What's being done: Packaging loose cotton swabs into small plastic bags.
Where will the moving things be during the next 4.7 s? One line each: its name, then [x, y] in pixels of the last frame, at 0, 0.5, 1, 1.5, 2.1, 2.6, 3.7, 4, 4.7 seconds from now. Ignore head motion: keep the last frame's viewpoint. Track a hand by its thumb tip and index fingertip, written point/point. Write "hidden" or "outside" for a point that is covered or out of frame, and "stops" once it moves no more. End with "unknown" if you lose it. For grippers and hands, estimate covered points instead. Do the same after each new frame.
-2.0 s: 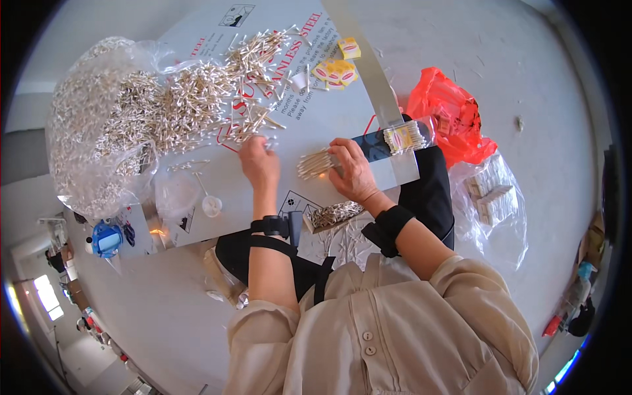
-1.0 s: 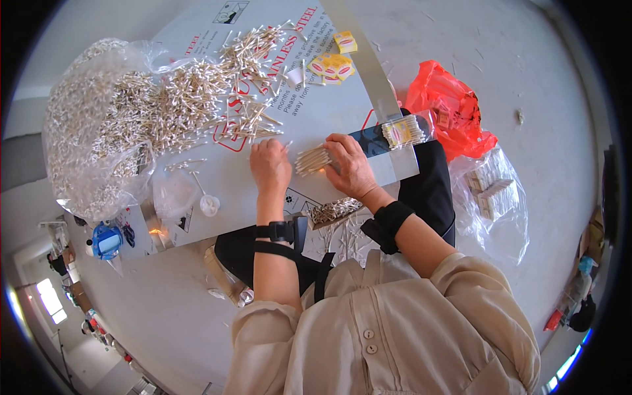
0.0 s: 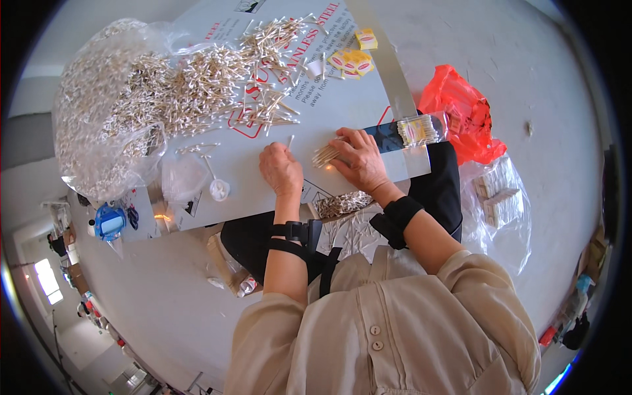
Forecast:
bunch of cotton swabs: [328, 154] [330, 152] [329, 154] [330, 155] [329, 156] [329, 149] [344, 142] [348, 147] [344, 143]
left hand: [284, 153]/[281, 152] [317, 192]/[313, 186] [287, 131]/[284, 124] [291, 132]/[290, 128] [303, 134]/[301, 126] [304, 153]/[291, 140] [355, 160]/[336, 129] [361, 168]/[342, 134] [336, 134]/[334, 130]
right hand: [337, 163]/[334, 144] [338, 161]/[336, 142] [339, 161]/[336, 144] [339, 162]/[335, 144] [338, 163]/[334, 145] [346, 145]/[349, 124] [367, 121]/[356, 113] [371, 128]/[360, 121] [367, 143]/[366, 135]

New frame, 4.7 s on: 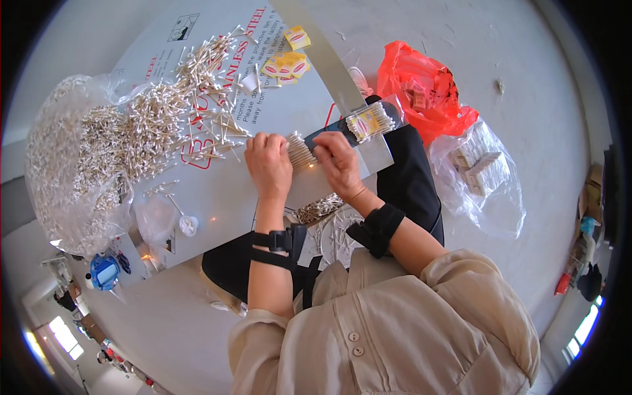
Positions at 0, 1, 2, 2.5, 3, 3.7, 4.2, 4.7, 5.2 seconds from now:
left hand: [286, 145]/[283, 142] [292, 183]/[289, 184] [281, 146]/[279, 142] [277, 145]/[271, 132] [269, 154]/[255, 135] [310, 168]/[275, 144] [323, 157]/[289, 129] [312, 153]/[275, 131] [273, 153]/[269, 143]
right hand: [319, 148]/[316, 139] [320, 146]/[316, 139] [318, 144]/[319, 138] [320, 130]/[314, 124] [316, 118]/[302, 109] [317, 134]/[311, 124] [338, 118]/[320, 113] [323, 122]/[308, 116] [305, 120]/[293, 112]

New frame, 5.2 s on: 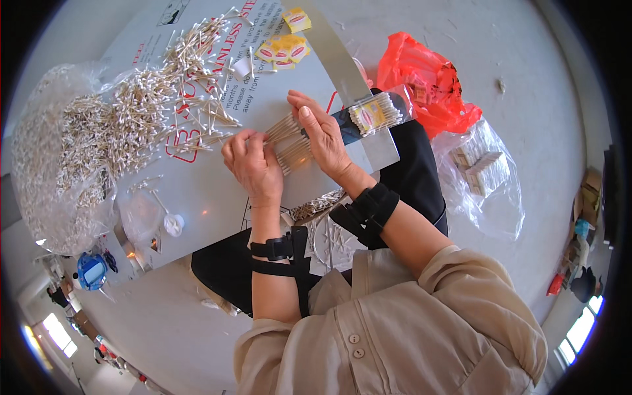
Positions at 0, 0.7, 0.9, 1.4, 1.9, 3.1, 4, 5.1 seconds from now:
bunch of cotton swabs: [288, 143] [287, 140] [288, 142] [293, 149] [298, 145] stops
left hand: [265, 144]/[261, 134] [257, 136]/[236, 122] [256, 130]/[241, 116] [259, 140]/[253, 121] [315, 170]/[274, 139] unknown
right hand: [303, 109]/[289, 100] [293, 97]/[282, 87] [291, 108]/[282, 97] [306, 121]/[298, 106] [337, 134]/[329, 125] [326, 148]/[321, 143] [320, 143]/[317, 139] [311, 129]/[310, 128]

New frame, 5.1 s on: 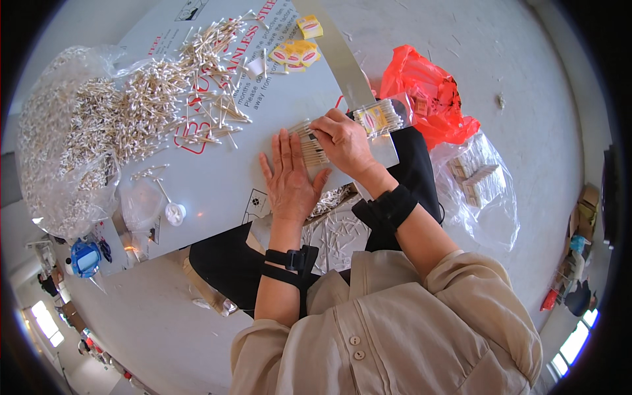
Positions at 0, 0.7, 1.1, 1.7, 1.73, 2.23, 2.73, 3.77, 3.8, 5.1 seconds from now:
bunch of cotton swabs: [307, 145] [310, 151] [310, 149] [310, 150] [310, 148] [324, 137] [347, 128] stops
right hand: [317, 130]/[316, 130] [307, 116]/[304, 105] [323, 166]/[313, 132] [321, 177]/[315, 136] [320, 179]/[314, 137] unknown

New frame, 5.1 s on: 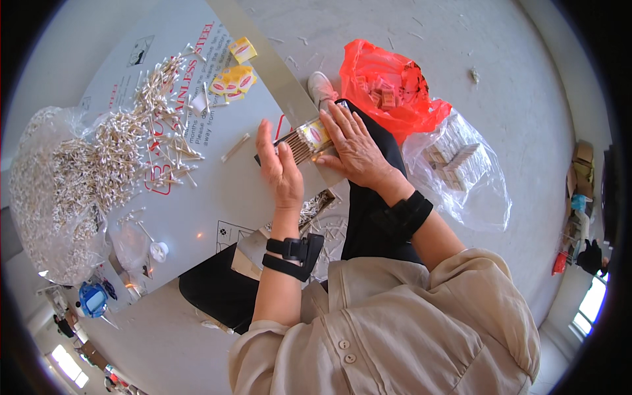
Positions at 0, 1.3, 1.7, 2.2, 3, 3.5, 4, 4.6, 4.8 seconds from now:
bunch of cotton swabs: [295, 147] [296, 146] [304, 142] [316, 134] [328, 128] hidden hidden hidden hidden
small bunch of cotton swabs: hidden hidden hidden [169, 178] [169, 178] [170, 179] [226, 170] [236, 171] [237, 174]
left hand: [282, 141]/[267, 121] [271, 138]/[262, 120] [284, 130]/[277, 111] [286, 127]/[281, 108] [317, 121]/[296, 102] [180, 181]/[168, 173] [228, 173]/[224, 171] [237, 188]/[222, 169] [217, 189]/[208, 170]
right hand: [316, 162]/[324, 111] [327, 151]/[309, 119] [323, 155]/[305, 120] [349, 105]/[345, 88] [349, 101]/[332, 103] [257, 152]/[244, 138] [254, 182]/[244, 171] [254, 160]/[237, 149] [258, 139]/[247, 129]

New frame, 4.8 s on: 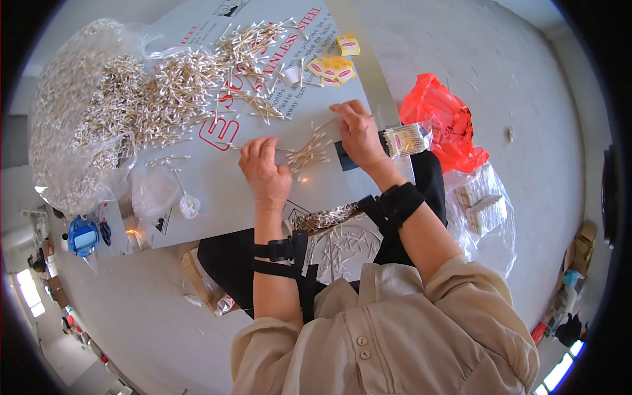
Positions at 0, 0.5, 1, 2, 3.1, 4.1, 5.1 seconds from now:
left hand: [276, 163]/[276, 141] [284, 150]/[283, 143] [303, 165]/[296, 150] [310, 196]/[307, 193] [305, 162]/[297, 144] [301, 147]/[297, 138] [316, 167]/[307, 149]
right hand: [334, 129]/[328, 116] [311, 124]/[311, 121] [337, 134]/[340, 130] [334, 136]/[339, 131] [334, 134]/[338, 131] [328, 160]/[320, 142] [354, 144]/[346, 134]

